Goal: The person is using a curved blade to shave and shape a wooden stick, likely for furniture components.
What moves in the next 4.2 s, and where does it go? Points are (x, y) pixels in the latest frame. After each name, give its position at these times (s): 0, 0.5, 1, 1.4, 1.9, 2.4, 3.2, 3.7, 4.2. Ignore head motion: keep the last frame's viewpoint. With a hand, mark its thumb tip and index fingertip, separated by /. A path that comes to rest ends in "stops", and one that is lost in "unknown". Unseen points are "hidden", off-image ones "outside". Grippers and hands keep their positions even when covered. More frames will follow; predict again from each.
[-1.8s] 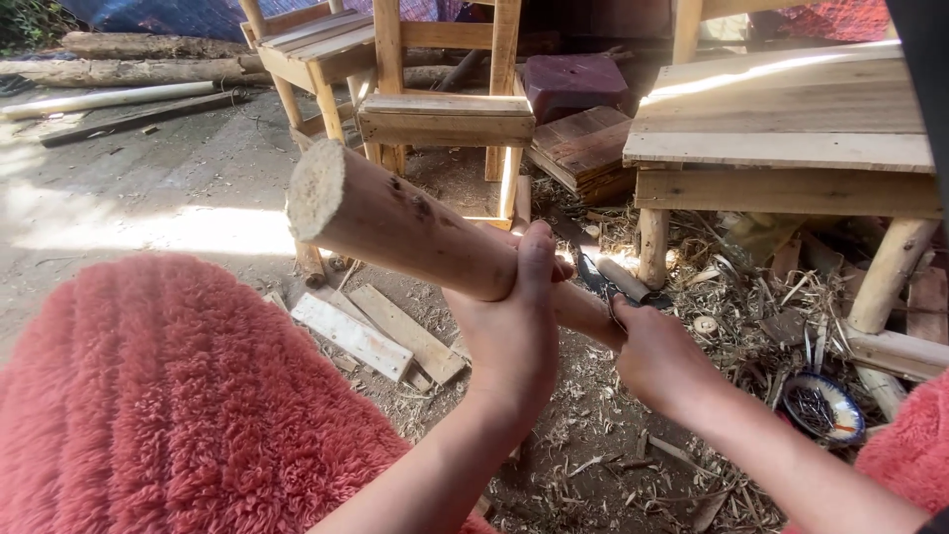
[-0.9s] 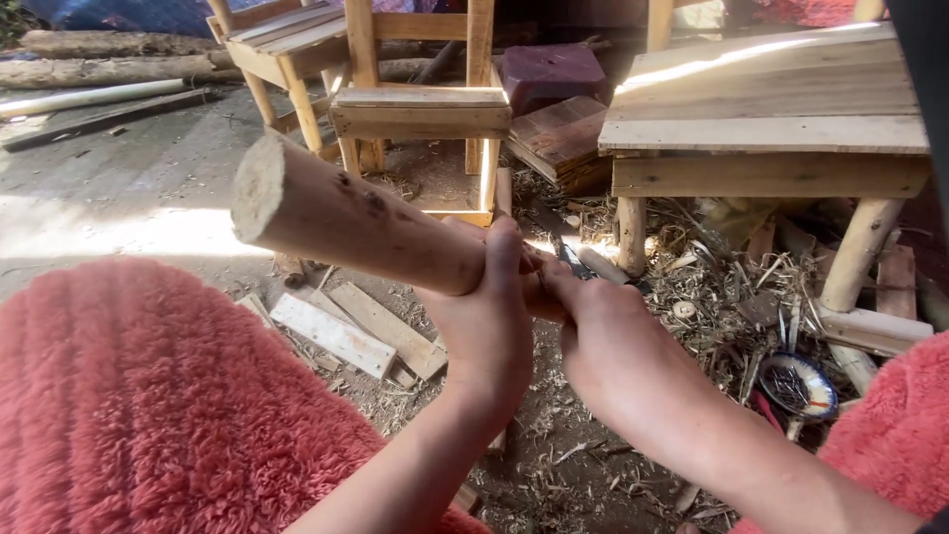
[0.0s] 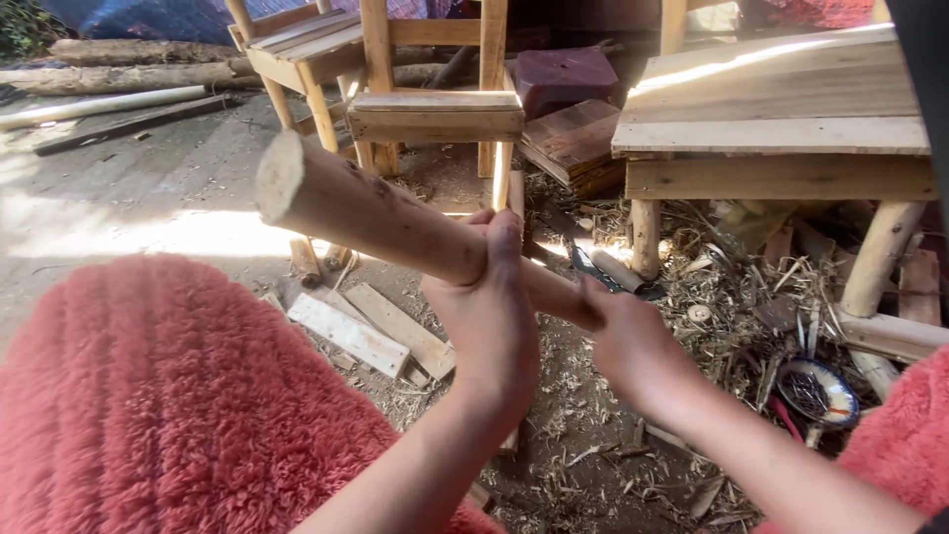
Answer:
round peeled wooden stick: (445, 248) (473, 256) (474, 233) (450, 239) (461, 241) (484, 240) (453, 241) (458, 234) (470, 238)
small curved metal blade: (589, 289) (616, 301) (596, 287) (575, 280) (622, 310) (650, 326) (622, 317) (606, 297) (621, 302)
left hand: (518, 229)/(520, 223) (555, 253)/(540, 249) (576, 219)/(564, 237) (536, 217)/(532, 242) (550, 229)/(535, 256) (576, 242)/(563, 253) (544, 223)/(535, 245) (555, 239)/(545, 245) (570, 241)/(557, 254)
right hand: (596, 325)/(574, 287) (584, 315)/(572, 301) (611, 324)/(589, 261) (606, 331)/(573, 264) (624, 343)/(605, 289) (634, 351)/(624, 310) (626, 344)/(607, 301) (603, 326)/(571, 287) (604, 339)/(584, 295)

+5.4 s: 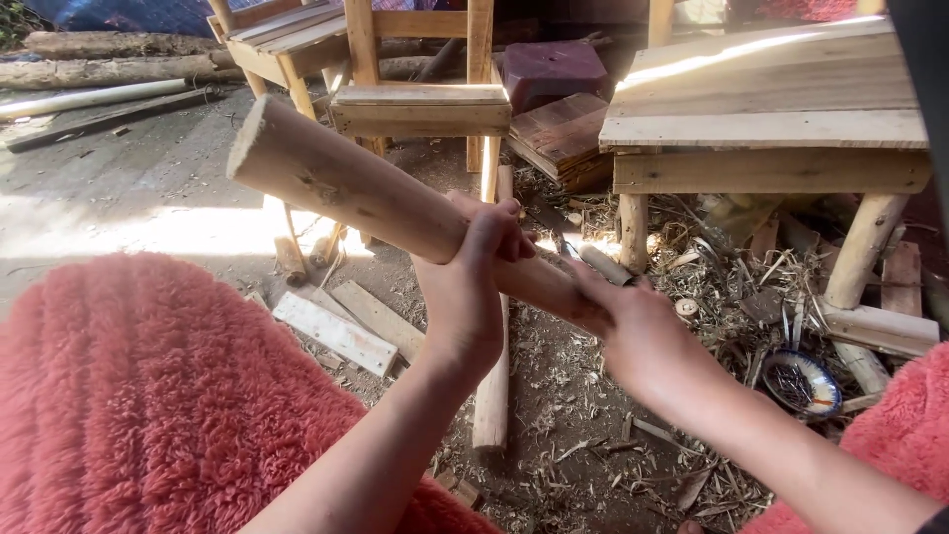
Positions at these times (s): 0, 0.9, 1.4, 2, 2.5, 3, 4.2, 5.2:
round peeled wooden stick: (430, 225) (432, 213) (412, 221) (408, 251) (430, 226) (417, 235) (393, 279) (418, 290)
left hand: (517, 210)/(507, 233) (512, 184)/(479, 204) (482, 213)/(476, 216) (458, 225)/(446, 232) (491, 219)/(486, 225) (487, 218)/(463, 220) (431, 229)/(428, 261) (434, 263)/(372, 296)
right hand: (604, 333)/(579, 272) (588, 320)/(558, 275) (570, 317)/(534, 244) (584, 331)/(559, 278) (597, 336)/(580, 279) (569, 331)/(536, 261) (596, 327)/(574, 289) (621, 346)/(591, 290)

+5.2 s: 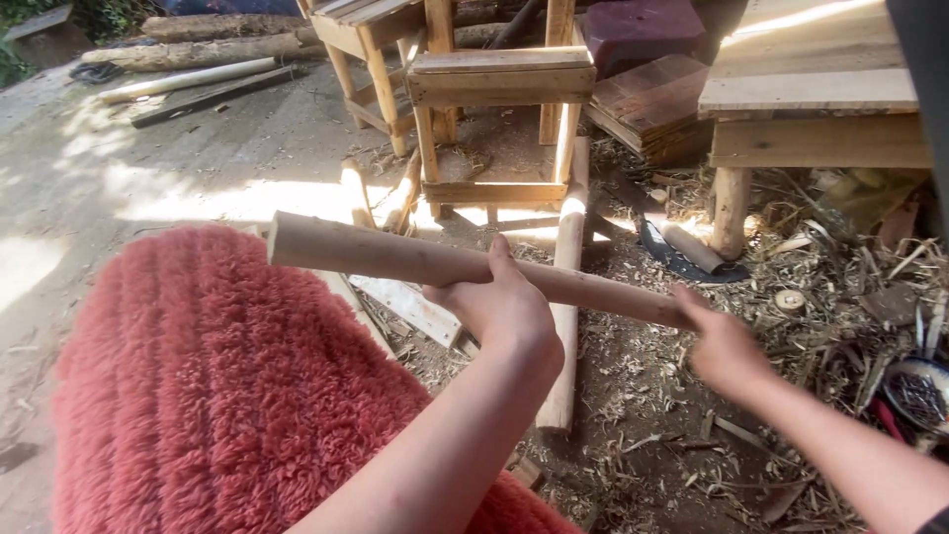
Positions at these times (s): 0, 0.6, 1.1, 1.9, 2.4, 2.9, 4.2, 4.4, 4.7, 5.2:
round peeled wooden stick: (482, 271) (490, 277) (496, 270) (503, 284) (510, 280) (501, 277) (499, 268) (507, 274) (503, 270) (503, 228)
small curved metal blade: hidden hidden hidden hidden hidden (688, 312) hidden hidden hidden (586, 246)
left hand: (501, 244)/(435, 276) (495, 255)/(446, 267) (501, 245)/(460, 253) (491, 225)/(463, 264) (501, 224)/(465, 258) (500, 232)/(467, 266) (520, 222)/(487, 262) (508, 227)/(494, 256) (516, 221)/(483, 263) (567, 212)/(510, 213)
right hand: (703, 343)/(670, 279) (691, 338)/(671, 285) (642, 317)/(604, 265) (679, 340)/(646, 282) (669, 335)/(622, 276) (690, 329)/(665, 284) (669, 296)/(657, 297) (706, 292)/(694, 288) (685, 323)/(681, 261) (652, 319)/(580, 233)

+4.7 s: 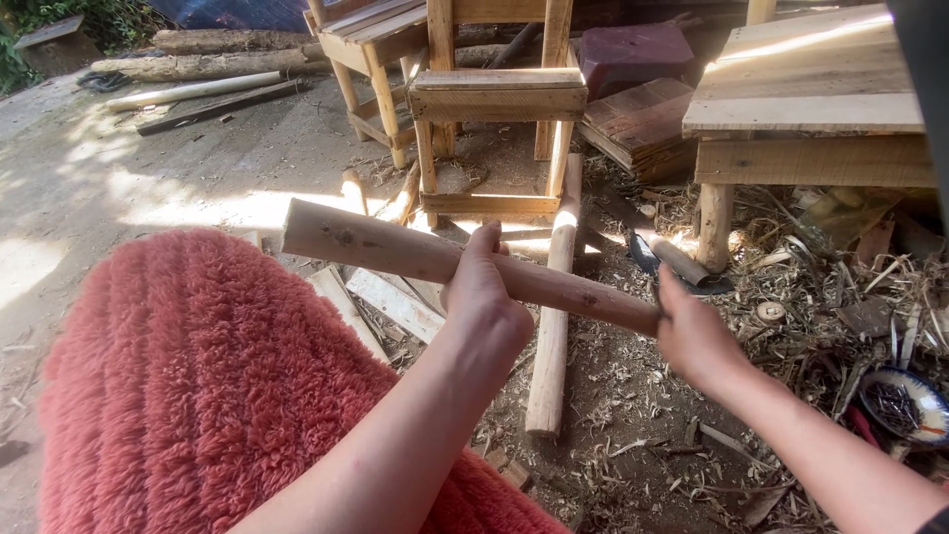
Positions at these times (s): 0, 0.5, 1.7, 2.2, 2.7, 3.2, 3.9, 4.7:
round peeled wooden stick: (489, 271) (488, 230) (508, 209) (509, 207) (507, 219) (517, 208) (523, 225) (516, 240)
small curved metal blade: hidden (566, 248) (627, 254) (614, 249) (629, 254) (643, 259) (654, 265) (657, 272)
left hand: (501, 224)/(470, 264) (547, 215)/(496, 216) (579, 219)/(533, 205) (580, 223)/(540, 216) (581, 226)/(552, 220) (608, 200)/(560, 210) (613, 236)/(591, 231) (600, 238)/(580, 237)
right hand: (662, 324)/(659, 266) (627, 318)/(561, 236) (625, 282)/(601, 276) (615, 282)/(581, 246) (644, 304)/(604, 240) (656, 309)/(630, 258) (651, 299)/(636, 300) (667, 313)/(641, 275)

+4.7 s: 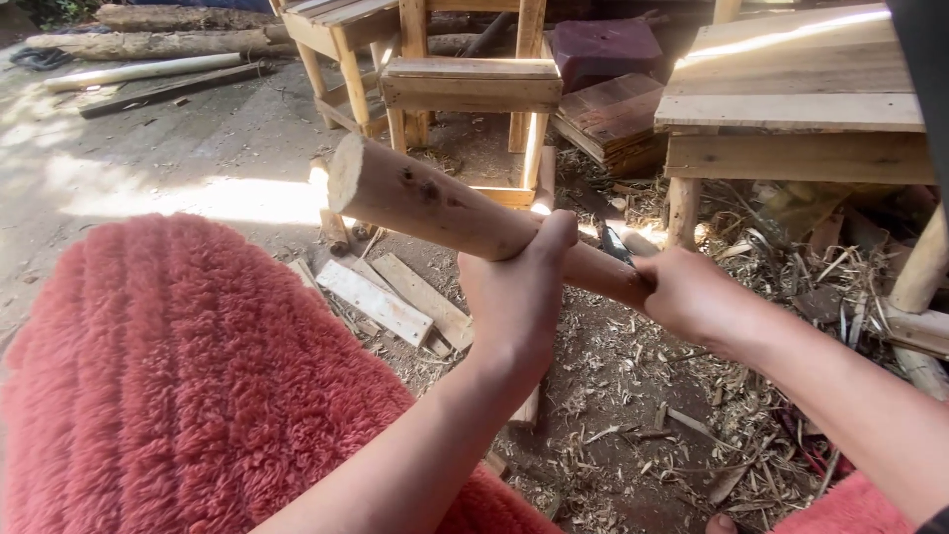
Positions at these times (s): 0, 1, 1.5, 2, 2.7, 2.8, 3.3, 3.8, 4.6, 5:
round peeled wooden stick: (495, 233) (502, 212) (499, 209) (489, 206) (504, 210) (498, 210) (502, 211) (509, 207) (511, 214) (503, 213)
small curved metal blade: (633, 266) (642, 263) hidden hidden hidden hidden hidden (639, 260) (645, 273) (648, 280)
left hand: (579, 231)/(559, 230) (594, 252)/(593, 240) (592, 252)/(556, 205) (590, 259)/(573, 203) (600, 257)/(577, 205) (597, 257)/(567, 201) (597, 257)/(550, 188) (607, 204)/(570, 196) (612, 260)/(595, 201) (605, 256)/(570, 201)
right hand: (642, 305)/(617, 268) (650, 306)/(643, 318) (640, 306)/(628, 267) (619, 292)/(591, 270) (625, 290)/(601, 296) (592, 279)/(569, 276) (650, 308)/(645, 314) (661, 315)/(629, 292) (633, 300)/(630, 319) (652, 322)/(632, 272)

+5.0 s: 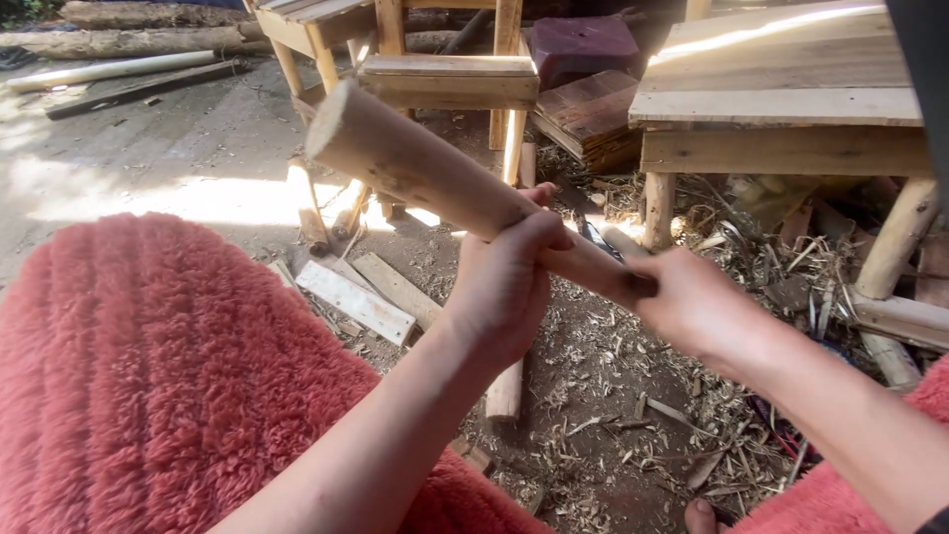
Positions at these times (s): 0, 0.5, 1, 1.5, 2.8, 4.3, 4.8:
round peeled wooden stick: (482, 205) (471, 211) (478, 222) (492, 214) (502, 212) (458, 114) (481, 162)
small curved metal blade: (629, 270) (634, 275) (638, 279) (647, 278) hidden hidden hidden
left hand: (583, 245)/(548, 192) (566, 234)/(530, 192) (575, 248)/(536, 204) (587, 257)/(558, 208) (581, 263)/(562, 191) (337, 41)/(427, 45) (330, 50)/(435, 55)
right hand: (633, 311)/(613, 263) (626, 306)/(599, 252) (645, 306)/(616, 279) (642, 311)/(621, 272) (654, 305)/(619, 265) (513, 196)/(490, 64) (565, 258)/(545, 165)

